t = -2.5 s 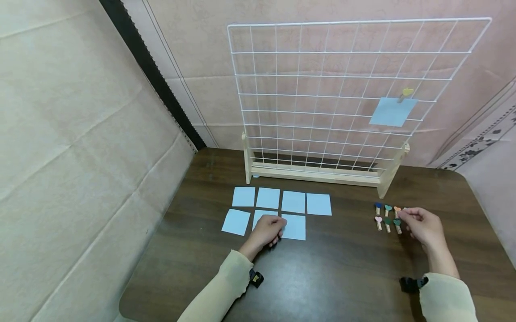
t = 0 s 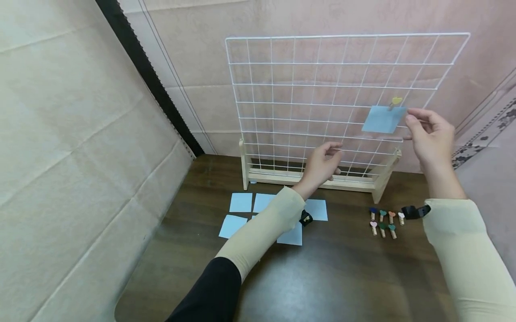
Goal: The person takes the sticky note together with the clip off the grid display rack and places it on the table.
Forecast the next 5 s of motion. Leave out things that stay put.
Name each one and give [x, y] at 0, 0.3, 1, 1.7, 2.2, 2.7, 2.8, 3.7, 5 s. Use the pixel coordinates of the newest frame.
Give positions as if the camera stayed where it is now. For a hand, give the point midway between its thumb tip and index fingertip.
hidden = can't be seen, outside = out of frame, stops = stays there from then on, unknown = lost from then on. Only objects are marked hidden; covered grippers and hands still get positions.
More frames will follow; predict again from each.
light blue sticky note: [384, 120] [384, 120] [384, 120] [384, 119] [384, 120] [381, 123] [379, 122] [364, 131] [344, 161]
wooden clip with yellow heart: [395, 103] [395, 103] [394, 101] [393, 101] [392, 102] [399, 102] [400, 103] [408, 111] [407, 144]
left hand: [342, 149] [349, 138] [360, 121] [367, 120] [366, 122] [362, 124] [360, 125] [347, 132] [330, 162]
right hand: [405, 114] [405, 104] [393, 96] [391, 97] [391, 97] [397, 96] [398, 96] [403, 107] [404, 140]

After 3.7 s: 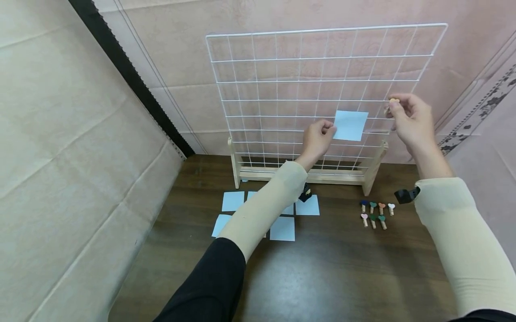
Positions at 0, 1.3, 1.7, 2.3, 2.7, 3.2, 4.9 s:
light blue sticky note: [350, 125] [332, 156] [329, 167] [324, 177] [317, 185] [314, 194] [311, 224]
wooden clip with yellow heart: [392, 104] [393, 137] [386, 150] [389, 164] [391, 173] [393, 184] [392, 217]
left hand: [334, 127] [318, 158] [316, 168] [310, 179] [305, 187] [301, 196] [300, 219]
right hand: [387, 100] [389, 133] [383, 146] [387, 162] [391, 170] [391, 181] [390, 214]

